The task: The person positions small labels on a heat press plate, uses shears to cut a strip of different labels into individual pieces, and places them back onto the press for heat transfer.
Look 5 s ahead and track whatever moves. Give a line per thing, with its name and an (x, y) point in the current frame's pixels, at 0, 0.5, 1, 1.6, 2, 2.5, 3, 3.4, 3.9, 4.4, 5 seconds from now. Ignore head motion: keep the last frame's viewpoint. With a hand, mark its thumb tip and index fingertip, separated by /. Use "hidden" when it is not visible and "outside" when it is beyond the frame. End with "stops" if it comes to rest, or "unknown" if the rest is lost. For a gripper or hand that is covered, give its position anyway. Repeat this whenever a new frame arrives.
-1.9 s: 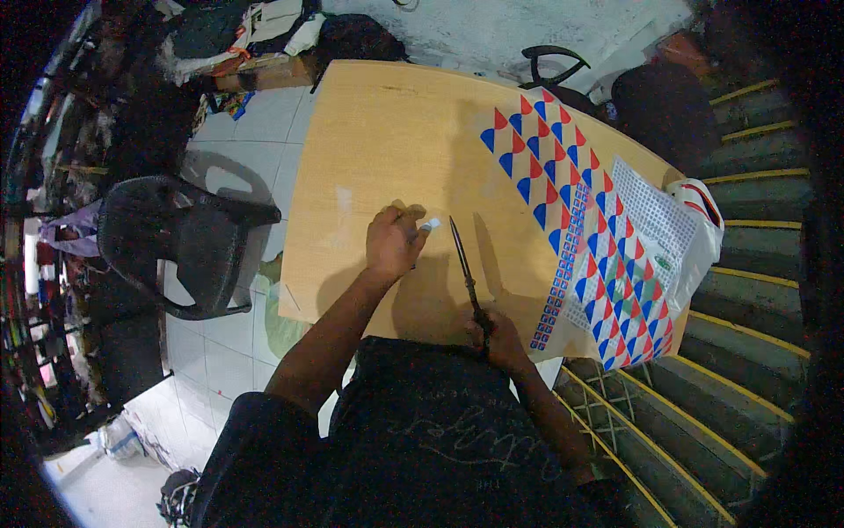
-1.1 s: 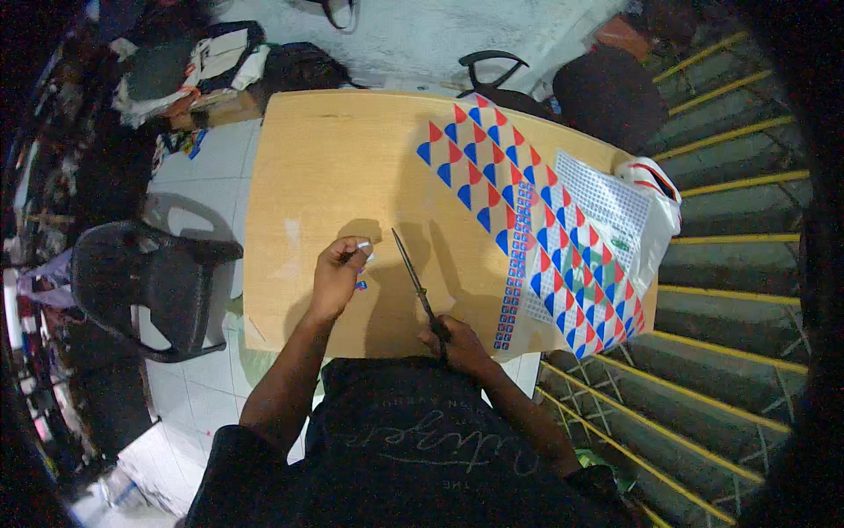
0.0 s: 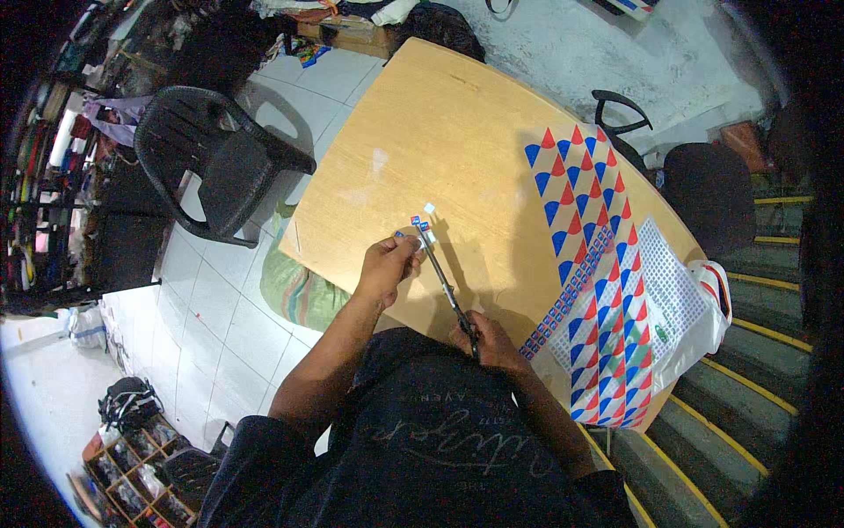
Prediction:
large black shears: (448, 290) (448, 289) (467, 287) (606, 296) (598, 328) (580, 356) (598, 309) (614, 225) (645, 245) (715, 264) (690, 293)
strip of small blue-and-red labels: (575, 290) (575, 290) (575, 290) (575, 290) (575, 290) (568, 296) (640, 252) (640, 205) (644, 178) (682, 293) (657, 267)
left hand: (414, 241)/(420, 245) (417, 239)/(420, 246) (418, 240)/(418, 245) (414, 221)/(409, 223) (588, 253)/(585, 230) (583, 257)/(586, 223) (628, 237)/(630, 240) (621, 155)/(626, 162) (603, 171)/(601, 159) (642, 255)/(658, 229) (630, 254)/(639, 246)
right hand: (456, 336)/(463, 330) (453, 335)/(463, 329) (461, 333)/(472, 331) (575, 319)/(577, 323) (560, 342)/(561, 347) (543, 369)/(548, 372) (545, 324)/(574, 315) (556, 260)/(580, 252) (589, 269)/(599, 260) (658, 286)/(672, 278) (637, 288)/(648, 292)

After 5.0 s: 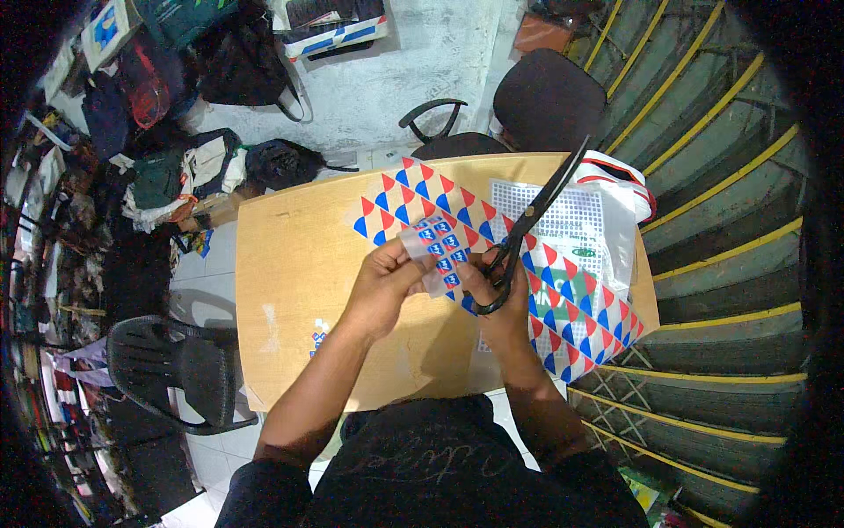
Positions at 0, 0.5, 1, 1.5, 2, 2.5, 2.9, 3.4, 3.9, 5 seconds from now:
large black shears: (525, 224) (468, 333) (452, 315) (449, 310) (450, 311) (448, 315) (457, 323) (451, 312) stops
strip of small blue-and-red labels: (435, 253) (426, 205) (429, 212) (426, 216) (424, 214) (426, 215) (411, 211) (416, 214) stops
left hand: (429, 257)/(438, 241) (412, 216)/(420, 203) (417, 225)/(421, 200) (416, 227)/(418, 203) (414, 229)/(416, 205) (413, 228)/(415, 203) (400, 225)/(401, 197) stops
right hand: (465, 270)/(485, 261) (460, 380)/(465, 367) (449, 363)/(456, 356) (445, 359)/(456, 354) (443, 362)/(455, 352) (444, 364)/(457, 358) (455, 365)/(459, 358) (451, 351)/(451, 353) (447, 358)/(452, 353) (443, 362)/(453, 355)

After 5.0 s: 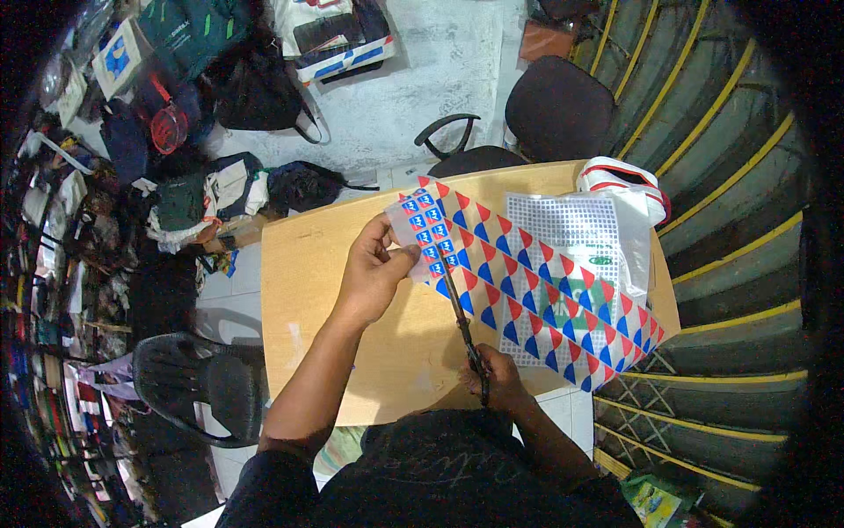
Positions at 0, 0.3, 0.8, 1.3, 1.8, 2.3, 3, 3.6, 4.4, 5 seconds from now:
large black shears: (463, 325) (462, 324) (527, 260) (444, 264) (459, 391) (405, 471) (389, 485) (418, 426) (391, 384) (394, 379)
strip of small blue-and-red labels: (425, 236) (423, 236) (439, 271) (432, 362) (340, 432) (306, 499) (302, 515) (326, 451) (351, 388) (350, 385)
left hand: (416, 249)/(415, 216) (415, 249)/(413, 218) (421, 289)/(414, 269) (417, 383)/(417, 350) (337, 441)/(348, 431) (313, 505)/(321, 505) (307, 520)/(320, 523) (326, 447)/(332, 445) (346, 377)/(355, 385) (346, 372)/(353, 380)
right hand: (459, 376)/(470, 368) (462, 367)/(470, 370) (447, 315)/(469, 294) (450, 387)/(455, 335) (472, 443)/(483, 419) (445, 502)/(442, 475) (428, 512)/(426, 489) (442, 455)/(448, 436) (410, 408)/(419, 400) (416, 403)/(424, 397)

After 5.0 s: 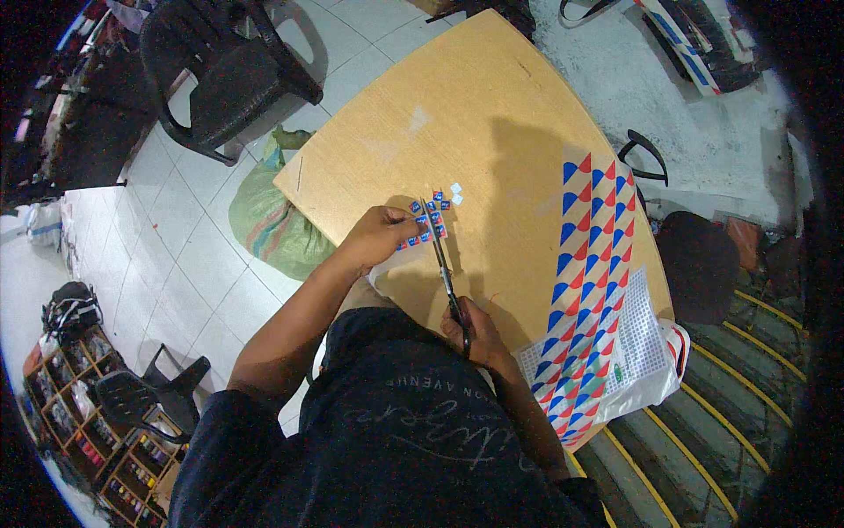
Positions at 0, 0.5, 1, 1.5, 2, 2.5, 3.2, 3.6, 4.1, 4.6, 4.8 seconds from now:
large black shears: (446, 276) (446, 275) (446, 277) (460, 277) (451, 283) (446, 281) (446, 282) (493, 279) (602, 270) (584, 262) (530, 234)
strip of small blue-and-red labels: (410, 242) (411, 243) (407, 241) (395, 233) (405, 246) (407, 245) (399, 249) (423, 269) (565, 282) (588, 277) (578, 291)
left hand: (423, 227)/(418, 239) (425, 227)/(424, 237) (424, 227)/(421, 234) (402, 218)/(405, 222) (416, 228)/(411, 235) (420, 229)/(412, 236) (421, 229)/(418, 233) (429, 253)/(431, 253) (513, 245)/(516, 245) (391, 236)/(390, 223) (394, 227)/(393, 214)
right hand: (444, 322)/(450, 320) (445, 322)/(453, 320) (445, 320)/(456, 325) (456, 328)/(462, 324) (453, 331)/(460, 323) (447, 327)/(454, 322) (446, 325)/(457, 331) (453, 327)/(464, 312) (565, 301)/(577, 296) (559, 293)/(571, 289) (514, 272)/(533, 267)

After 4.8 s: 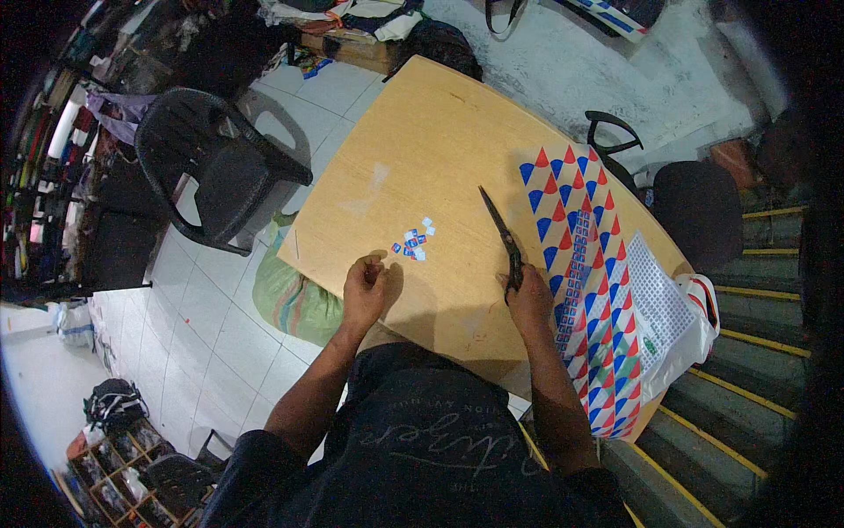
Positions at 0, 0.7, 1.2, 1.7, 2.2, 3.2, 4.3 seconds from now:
large black shears: (508, 242) (503, 245) (503, 245) (503, 245) (503, 245) (500, 242) (469, 206)
bunch of small cut labels: (414, 242) (409, 243) (380, 283) (375, 292) (374, 303) (374, 331) (196, 467)
left hand: (384, 272)/(381, 261) (333, 314)/(356, 299) (350, 307)/(367, 290) (359, 314)/(369, 294) (358, 314)/(362, 295) (352, 325)/(360, 310) (191, 469)/(187, 459)
right hand: (505, 281)/(522, 271) (418, 235)/(426, 212) (390, 259)/(396, 238) (395, 287)/(392, 267) (387, 297)/(384, 285) (511, 276)/(518, 261) (429, 216)/(448, 211)

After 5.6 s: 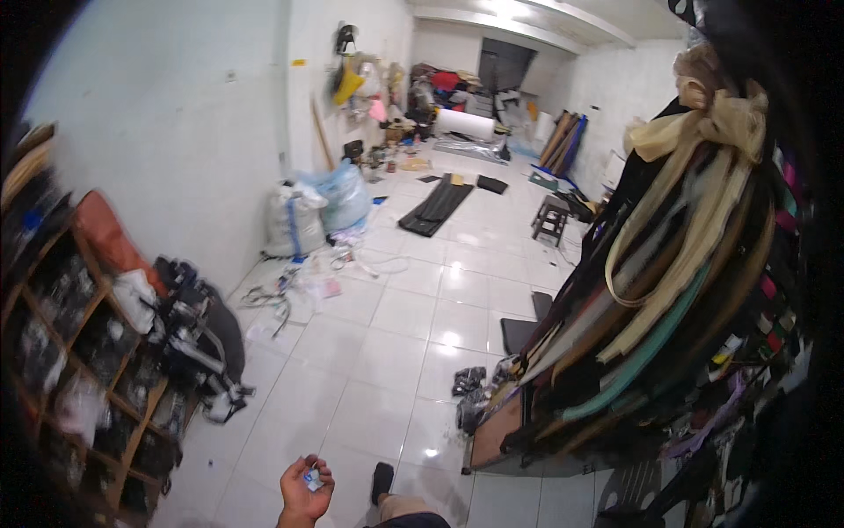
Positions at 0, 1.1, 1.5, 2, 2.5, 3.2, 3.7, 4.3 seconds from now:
bunch of small cut labels: (313, 479) (470, 224) (486, 195) (545, 183) (584, 183) (625, 205) (636, 217) (647, 230)
left hand: (299, 460)/(310, 461) (442, 201)/(444, 203) (485, 191)/(490, 193) (547, 181)/(550, 184) (583, 179)/(589, 185) (627, 204)/(629, 208) (646, 225)/(646, 228) (646, 227)/(646, 229)
right hand: outside (488, 355)/(489, 364) (528, 237)/(529, 243) (539, 285)/(536, 289) (601, 202)/(601, 205) (625, 204)/(627, 204) (650, 222)/(650, 223) (650, 226)/(650, 227)

